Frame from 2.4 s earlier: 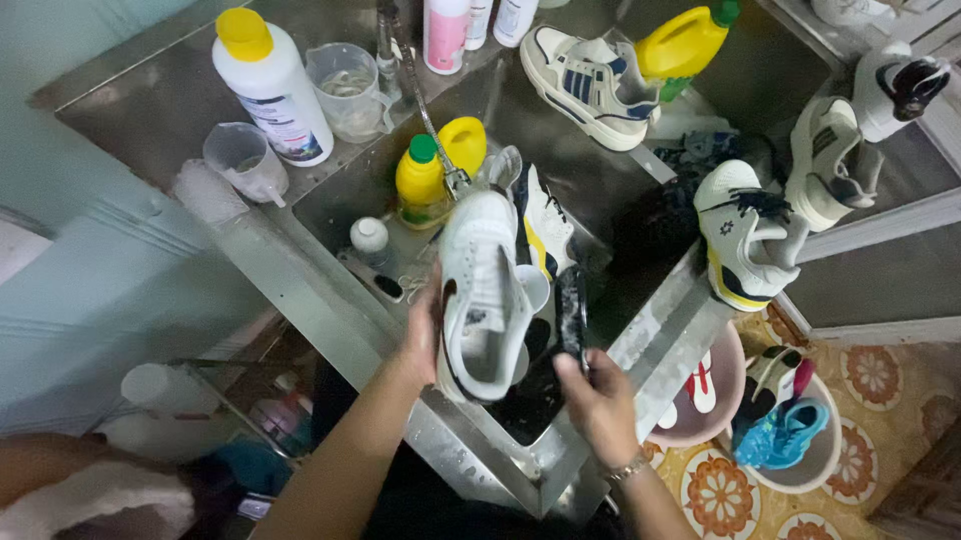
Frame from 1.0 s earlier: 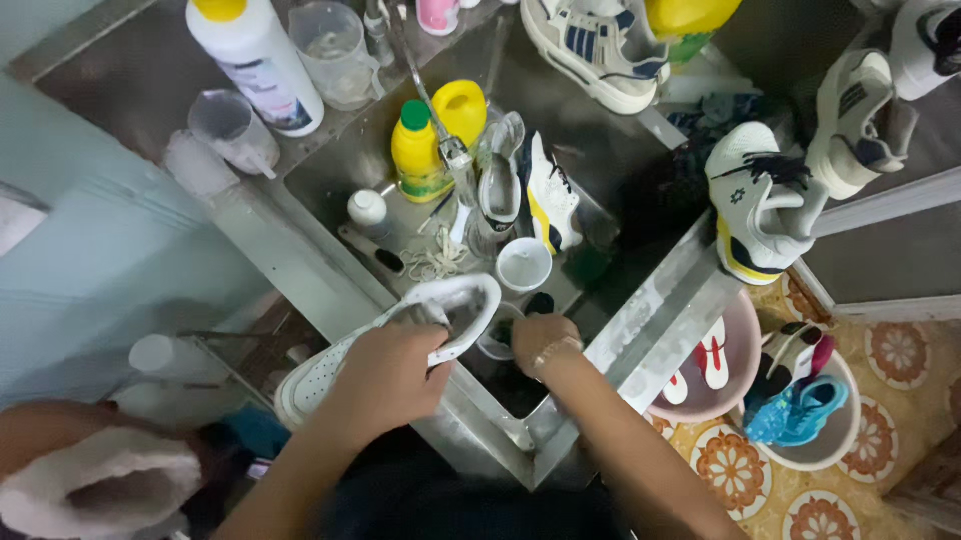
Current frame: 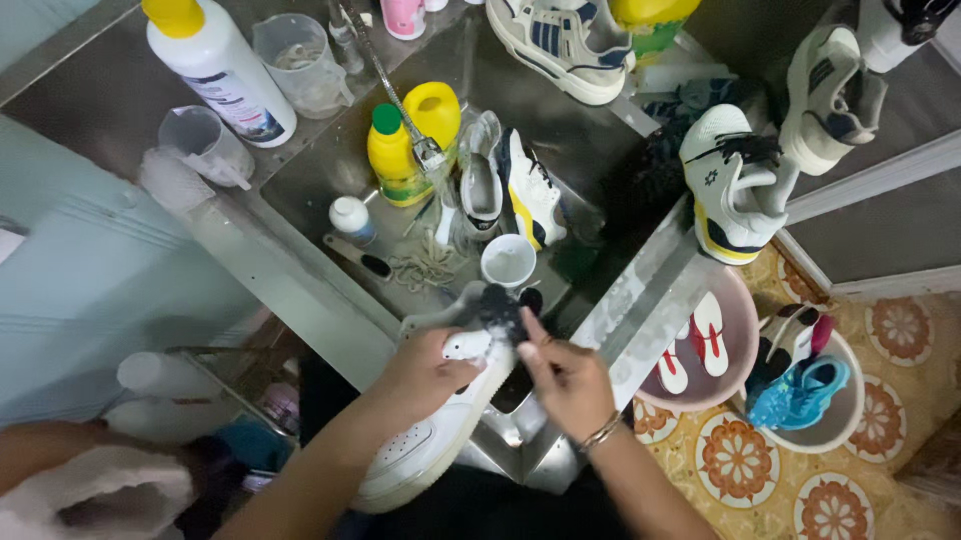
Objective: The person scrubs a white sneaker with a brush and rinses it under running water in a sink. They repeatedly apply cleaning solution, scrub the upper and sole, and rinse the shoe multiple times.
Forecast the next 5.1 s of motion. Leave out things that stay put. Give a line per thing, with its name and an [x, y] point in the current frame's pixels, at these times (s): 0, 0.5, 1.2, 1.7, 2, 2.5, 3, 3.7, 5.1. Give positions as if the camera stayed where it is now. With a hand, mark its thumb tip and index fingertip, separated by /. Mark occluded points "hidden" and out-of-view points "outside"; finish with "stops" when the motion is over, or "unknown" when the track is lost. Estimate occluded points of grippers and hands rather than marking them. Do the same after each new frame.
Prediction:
white sneaker with black swoosh: [432, 413] [429, 412] hidden hidden hidden hidden [584, 219] [555, 175] [516, 211]
black scrub brush: [505, 320] [487, 329] hidden hidden hidden hidden hidden hidden [488, 356]
left hand: [478, 367]/[475, 357] [479, 362]/[479, 352] [520, 353]/[522, 343] [681, 375]/[682, 348] [754, 424]/[760, 381] [730, 372]/[733, 325] [594, 303]/[571, 274] [517, 241]/[480, 189] [479, 193]/[476, 207]
right hand: [513, 359]/[510, 353] [509, 360]/[511, 357] [594, 342]/[600, 318] outside unknown

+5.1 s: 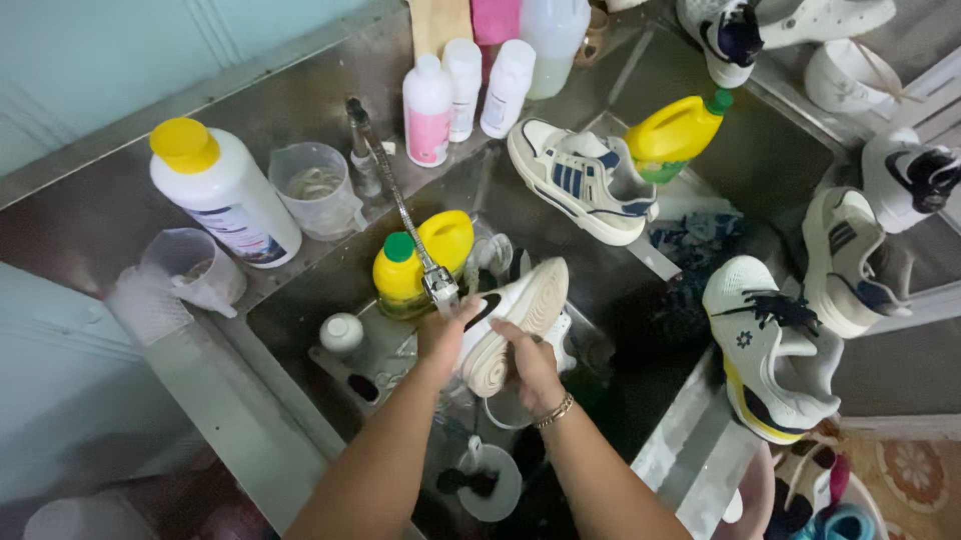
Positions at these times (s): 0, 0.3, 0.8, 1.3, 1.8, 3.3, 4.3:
left hand: [472, 301]/[468, 313] [476, 303]/[475, 314] [472, 294]/[477, 306] [480, 302]/[473, 321] [480, 302]/[478, 313] [496, 311]/[490, 310] [478, 314]/[495, 323]
right hand: [499, 321]/[496, 328] [489, 328]/[482, 342] [501, 319]/[495, 320] [498, 322]/[491, 323] [500, 316]/[487, 317] [509, 313]/[493, 312] [512, 325]/[499, 328]

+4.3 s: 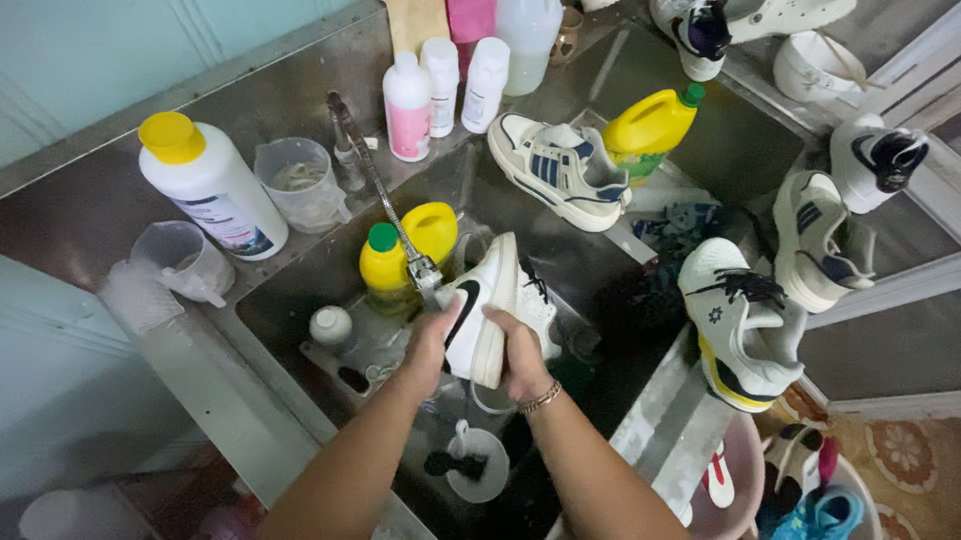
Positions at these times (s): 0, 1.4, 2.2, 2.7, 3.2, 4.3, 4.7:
white sneaker with black swoosh: [480, 309] [481, 377] [407, 492] outside outside outside outside
white scrub brush: [461, 434] hidden hidden hidden [493, 477] [518, 460] [495, 484]
left hand: [456, 302]/[474, 310] [459, 329]/[453, 333] [369, 388]/[374, 386] [381, 448]/[399, 437] [413, 476]/[416, 454] [481, 477]/[499, 468] [492, 491]/[510, 476]
right hand: [489, 310]/[477, 315] [501, 363]/[506, 333] [510, 487]/[461, 443] [460, 463]/[460, 447] [517, 488]/[517, 459] [514, 509]/[513, 493] [525, 518]/[522, 496]

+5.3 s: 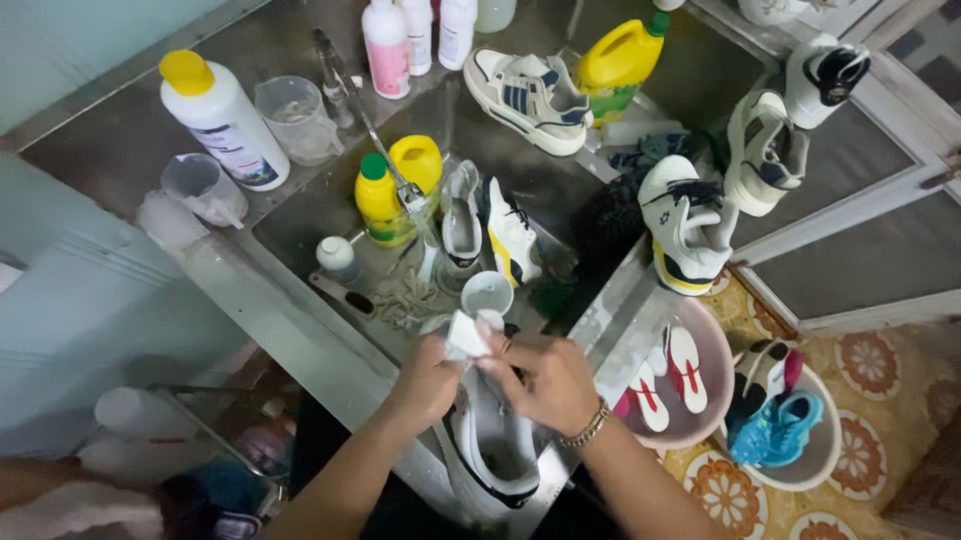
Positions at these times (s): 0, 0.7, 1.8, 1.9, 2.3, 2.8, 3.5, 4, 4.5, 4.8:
white sneaker with black swoosh: [483, 420] [483, 412] [476, 419] [476, 413] [471, 390] [476, 347] [443, 305] [452, 292] [468, 308] [466, 317]
white scrub brush: [471, 339] [504, 314] [494, 322] [457, 363] [545, 313] [543, 321] [479, 349] hidden hidden hidden
left hand: [469, 354]/[485, 338] [463, 361]/[477, 350] [444, 334]/[457, 324] [441, 337]/[459, 324] [429, 323]/[435, 305] [411, 292]/[405, 263] [399, 296]/[440, 289] [422, 284]/[450, 283] [434, 283]/[445, 304] [422, 271]/[452, 283]
right hand: [499, 350]/[502, 343] [503, 354]/[500, 347] [493, 359]/[499, 357] [489, 373]/[482, 357] [538, 346]/[535, 336] [518, 364]/[526, 338] [502, 393]/[496, 369] [456, 324]/[455, 315] [460, 315]/[464, 307] [460, 324]/[463, 304]

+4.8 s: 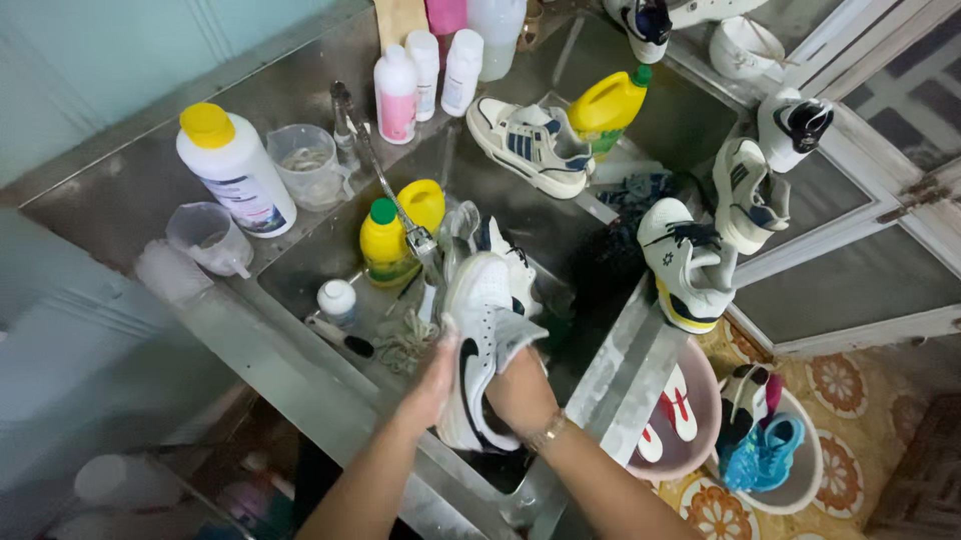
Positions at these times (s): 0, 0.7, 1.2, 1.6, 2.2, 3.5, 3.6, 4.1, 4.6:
white sneaker with black swoosh: [480, 353] [467, 331] [480, 346] [471, 330] [476, 344] [453, 317] [461, 323] stops
left hand: [438, 309]/[463, 319] [441, 322]/[463, 327] [439, 315]/[454, 318] [436, 306]/[467, 314] [439, 314]/[458, 319] [429, 304]/[461, 307] [435, 306]/[450, 306] [438, 312]/[438, 310] [442, 309]/[430, 305]
right hand: [482, 363]/[483, 342] [488, 368]/[488, 348] [496, 373]/[496, 351] [482, 377]/[483, 353] [490, 364]/[491, 343] [478, 369]/[478, 368] [477, 373]/[478, 361] [491, 379]/[490, 356] [489, 377]/[490, 357]

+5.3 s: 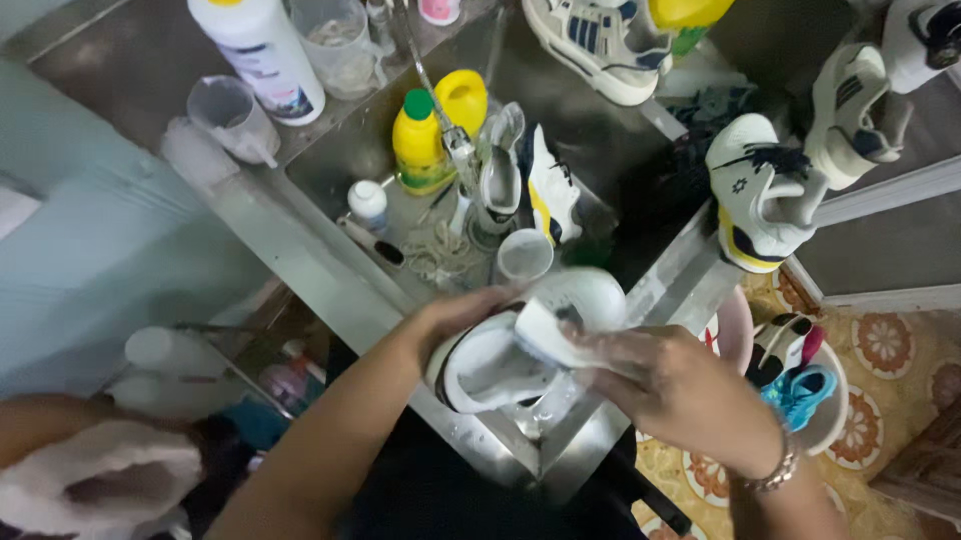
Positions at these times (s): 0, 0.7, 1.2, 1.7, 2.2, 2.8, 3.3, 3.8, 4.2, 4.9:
white sneaker with black swoosh: [518, 345] [507, 414] [503, 420] [494, 417] [498, 419] [495, 426] [492, 427] [435, 396] [486, 374] [446, 238]
white scrub brush: [559, 339] [509, 406] [503, 401] [484, 398] [490, 411] [474, 411] [590, 352] [534, 266] [537, 261] [544, 253]
left hand: [518, 285]/[539, 328] [456, 458]/[494, 362] [464, 442]/[482, 365] [465, 445]/[482, 369] [459, 444]/[480, 369] [459, 452]/[481, 374] [434, 453]/[448, 373] [400, 466]/[370, 385] [435, 470]/[434, 373] [384, 231]/[439, 212]
right hand: [580, 385]/[565, 335] [555, 439]/[527, 425] [563, 439]/[556, 418] [549, 430]/[535, 414] [542, 440]/[506, 411] [502, 451]/[501, 445] [611, 374]/[592, 347] [536, 272]/[549, 246] [541, 275]/[525, 263] [706, 428]/[724, 435]

